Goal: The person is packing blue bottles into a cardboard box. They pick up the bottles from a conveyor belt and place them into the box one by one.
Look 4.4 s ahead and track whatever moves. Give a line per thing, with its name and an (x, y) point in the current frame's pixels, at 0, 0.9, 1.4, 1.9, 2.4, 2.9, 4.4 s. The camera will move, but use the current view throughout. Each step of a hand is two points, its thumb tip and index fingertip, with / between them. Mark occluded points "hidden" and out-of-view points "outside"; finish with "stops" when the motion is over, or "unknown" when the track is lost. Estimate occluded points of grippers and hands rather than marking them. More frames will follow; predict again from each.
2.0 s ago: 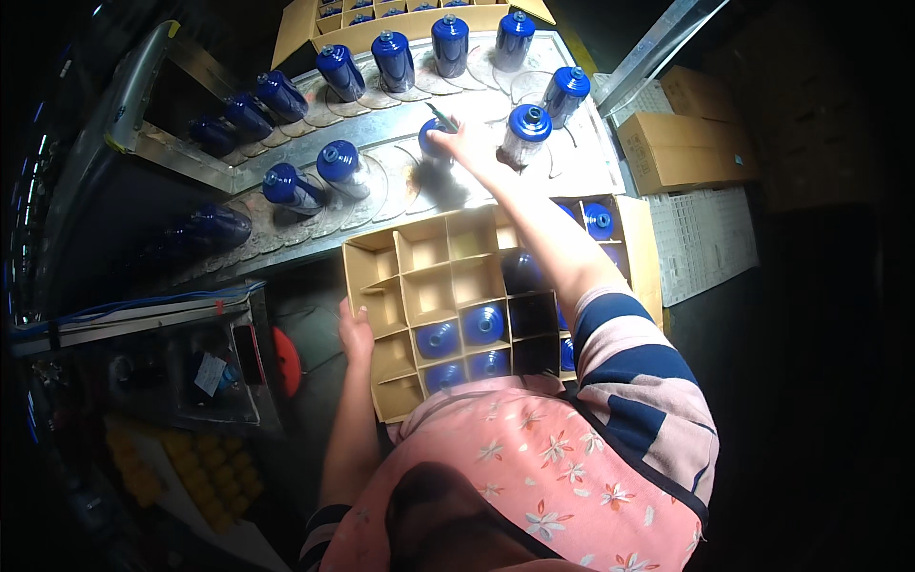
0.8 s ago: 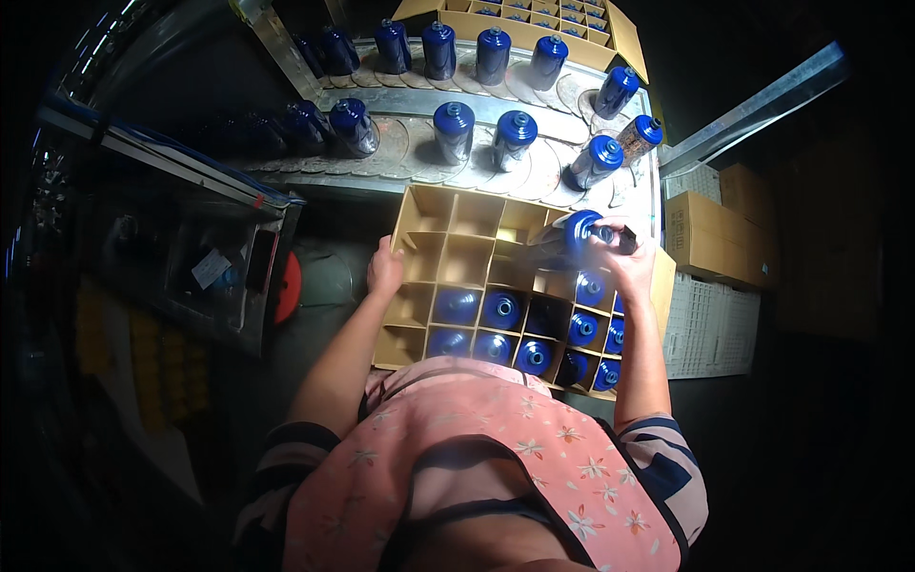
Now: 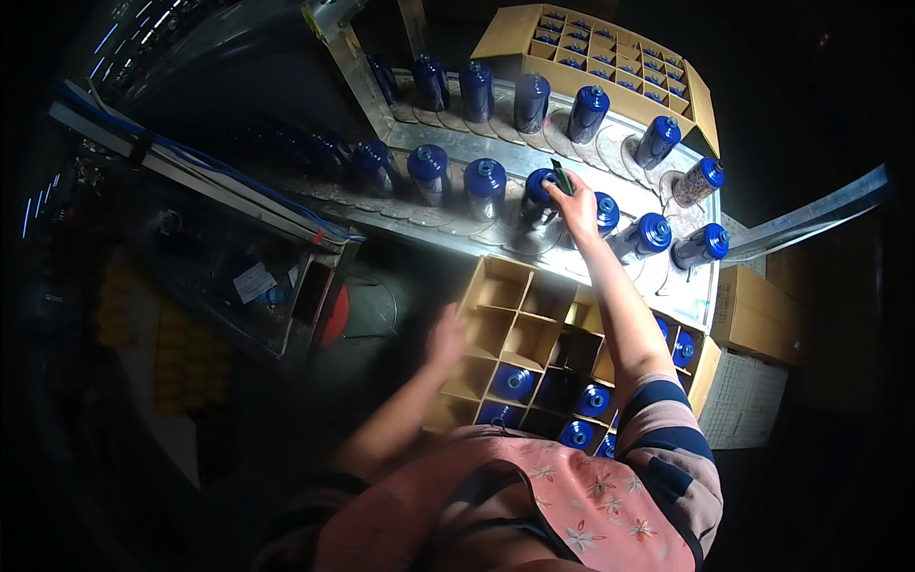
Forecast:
green utility knife: (562, 177) (718, 350) (719, 351) (720, 352) (721, 352) (714, 348) (713, 347)
blue bottle: (540, 197) (721, 294) stops
blue bottle: (497, 416) (497, 416) (497, 416) (497, 416) (524, 420) (520, 419) (461, 372)
left hand: (463, 322)/(455, 306) (474, 359)/(464, 345) (497, 409)/(500, 392) (521, 437)/(534, 424) (519, 445)/(533, 432) (520, 434)/(531, 419) (430, 344)/(458, 327)
right hand: (549, 184)/(558, 174) (715, 351)/(718, 342) (723, 351)/(718, 348) (724, 351)/(719, 350) (717, 348)/(712, 350) (712, 345)/(711, 344) (711, 344)/(711, 338)

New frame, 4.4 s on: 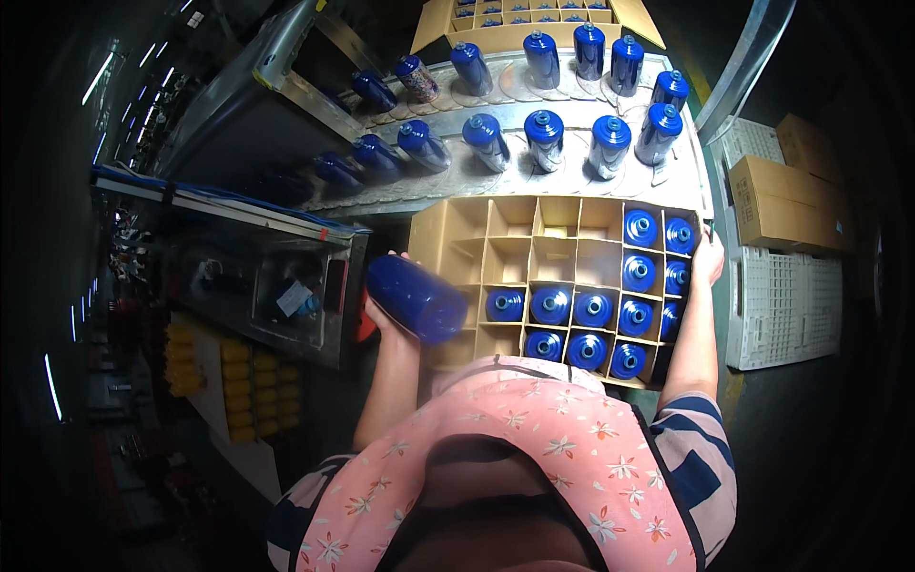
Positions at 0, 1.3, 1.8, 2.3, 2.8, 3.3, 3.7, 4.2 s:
blue bottle: (416, 299) (331, 170) (357, 152) (386, 142) hidden hidden hidden hidden
blue bottle: hidden (378, 164) (378, 164) (440, 136) (467, 103) (467, 103) (467, 103) hidden
left hand: (375, 276)/(388, 256) (317, 158)/(310, 157) (348, 145)/(340, 142) (434, 143)/(429, 126) (410, 126)/(398, 110) (405, 136)/(395, 129) (431, 191)/(419, 177) (462, 328)/(445, 308)
right hand: (706, 232)/(707, 226) (694, 241)/(696, 237) (691, 239)/(693, 229) (707, 235)/(711, 222) (712, 233)/(717, 222) (716, 239)/(720, 228) (730, 248)/(736, 238) (730, 243)/(732, 240)

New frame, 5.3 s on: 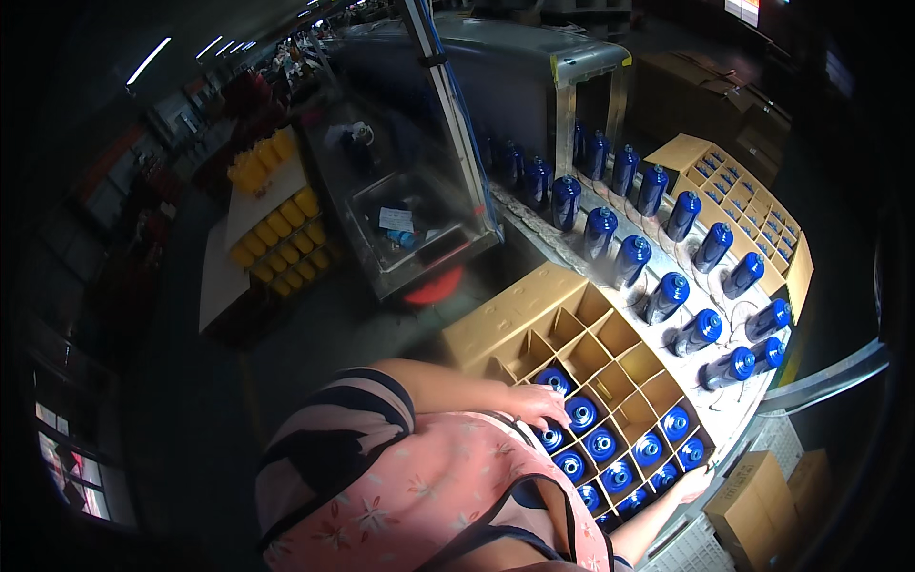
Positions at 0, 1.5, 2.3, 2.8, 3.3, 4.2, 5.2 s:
green utility knife: hidden (705, 447) (621, 384) (579, 375) (582, 369) (574, 377) (608, 350)
blue bottle: (548, 436) (549, 311) (544, 300) (559, 314) (551, 313) (553, 309) (546, 319)
left hand: (542, 434)/(563, 430) (532, 267)/(557, 268) (527, 240)/(556, 244) (541, 249)/(565, 256) (531, 267)/(568, 279) (544, 271)/(565, 280) (528, 277)/(560, 294)
right hand: (710, 466)/(713, 466) (703, 447)/(707, 446) (608, 378)/(626, 355) (595, 354)/(566, 344) (588, 354)/(563, 343) (591, 349)/(567, 344) (582, 342)/(589, 323)

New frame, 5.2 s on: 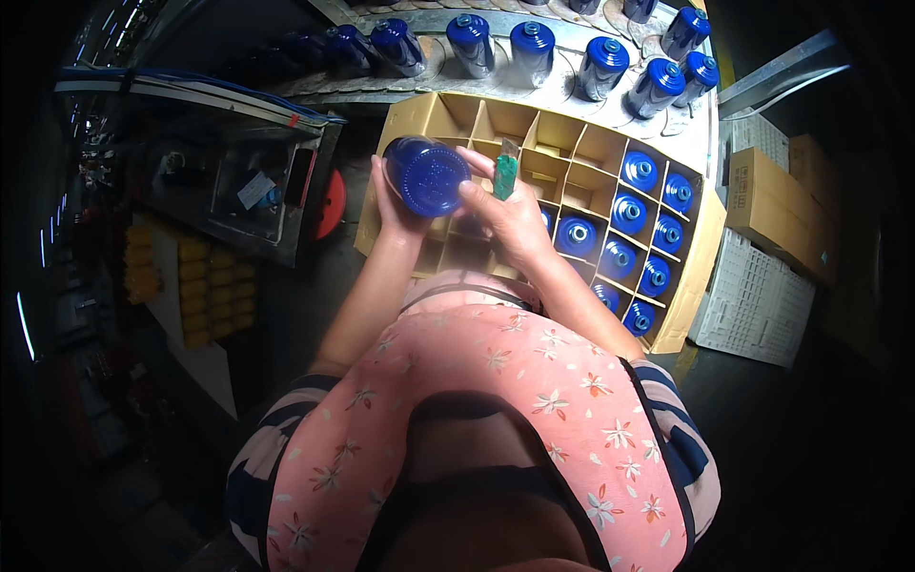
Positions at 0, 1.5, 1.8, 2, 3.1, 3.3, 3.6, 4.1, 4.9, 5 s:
green utility knife: (505, 172) (478, 210) (564, 180) (608, 170) (555, 28) (576, 25) (545, 4) (549, 9) (688, 286) (682, 287)
blue bottle: (427, 176) (414, 222) (403, 233) (399, 228) (404, 194) (401, 192) (398, 186) (395, 186) (402, 199) (399, 194)
blue bottle: hidden hidden hidden hidden (539, 49) (556, 41) (584, 38) (584, 38) hidden hidden
blue bottle: hidden hidden hidden hidden (472, 14) (472, 14) (515, 11) (610, 61) hidden hidden
left hand: (369, 156)/(418, 142) (343, 191)/(379, 179) (341, 212)/(368, 199) (347, 221)/(364, 210) (354, 189)/(374, 179) (351, 186)/(376, 174) (346, 183)/(368, 170) (342, 184)/(367, 170) (348, 190)/(367, 183) (348, 189)/(366, 182)
right hand: (460, 188)/(460, 155) (449, 226)/(447, 202) (532, 184)/(532, 173) (575, 165)/(582, 151) (539, 37)/(550, 34) (556, 34)/(573, 44) (525, 15)/(539, 2) (536, 20)/(545, 14) (687, 270)/(691, 272) (678, 277)/(681, 280)

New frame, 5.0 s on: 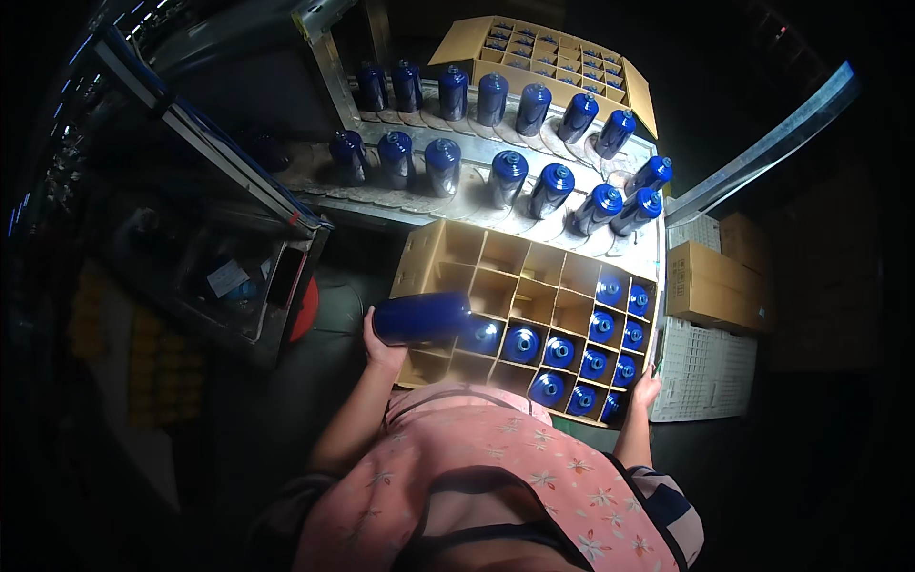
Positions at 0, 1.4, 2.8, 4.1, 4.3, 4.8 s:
green utility knife: (653, 370) (649, 371) (648, 365) (550, 299) (504, 287) (522, 151)
blue bottle: (422, 317) (373, 152) hidden hidden hidden hidden
blue bottle: (480, 336) (480, 336) (468, 331) (465, 295) (436, 298) (420, 305)
blue bottle: hidden hidden hidden (480, 165) (480, 165) (503, 155)
left hand: (369, 308)/(389, 303) (377, 125)/(358, 124) (486, 345)/(493, 328) (417, 251)/(446, 248) (389, 257)/(415, 251) (377, 249)/(401, 244)
right hand: (651, 364)/(651, 366) (644, 365)/(650, 364) (647, 364)/(651, 358) (508, 320)/(522, 281) (476, 300)/(483, 273) (502, 157)/(517, 144)

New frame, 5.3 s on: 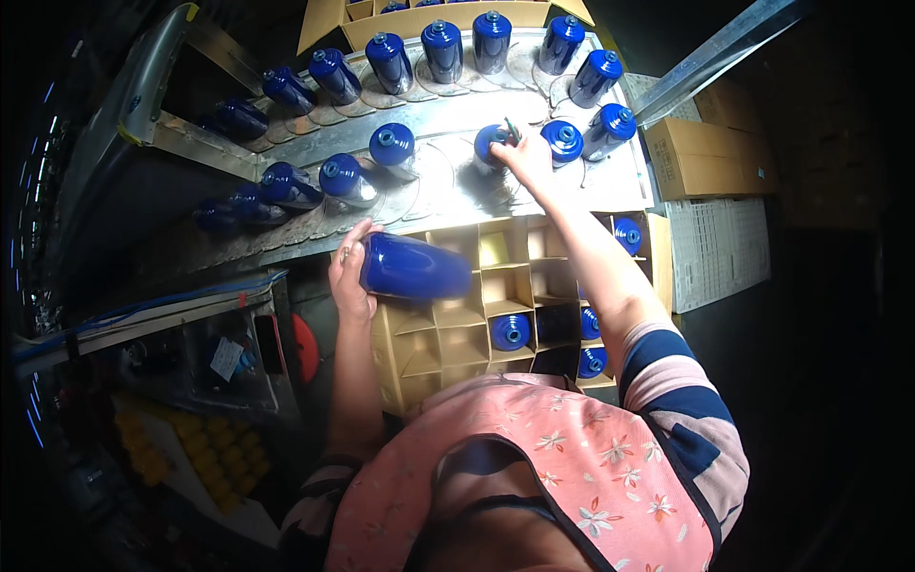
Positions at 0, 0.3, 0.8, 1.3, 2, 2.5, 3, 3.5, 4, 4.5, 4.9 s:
green utility knife: (512, 132) (553, 131) (520, 119) (554, 126) (675, 275) (675, 268) (671, 267) (670, 266) (670, 277) (675, 278) (665, 274)
blue bottle: (415, 267) (420, 277) (312, 319) (210, 232) (514, 241) stops
blue bottle: (509, 332) (509, 332) (509, 332) (509, 332) (509, 332) (509, 332) (509, 332) (509, 332) (522, 335) (451, 287) (384, 169)
blue bottle: (493, 149) (527, 152) (534, 154) (584, 155) hidden hidden hidden hidden hidden hidden hidden
blue bottle: hidden hidden hidden (341, 181) (341, 181) (341, 181) (545, 147) (662, 224) stops
blue bottle: hidden hidden hidden hidden (323, 169) (459, 139) (637, 229) stops
left hand: (356, 245)/(366, 222) (353, 253)/(367, 231) (260, 311)/(264, 294) (205, 200)/(200, 201) (370, 153)/(361, 127) (440, 131)/(430, 114) (539, 139)/(534, 121) (558, 309)/(565, 302) (526, 357)/(539, 340) (426, 326)/(420, 296) (372, 163)/(366, 145)
right hand: (495, 148)/(508, 131) (530, 150)/(543, 144) (498, 137)/(509, 113) (528, 140)/(535, 127) (674, 268)/(676, 263) (673, 261)/(670, 260) (670, 267)/(671, 264) (669, 271)/(673, 266) (668, 282)/(669, 280) (672, 280)/(674, 277) (662, 271)/(665, 272)

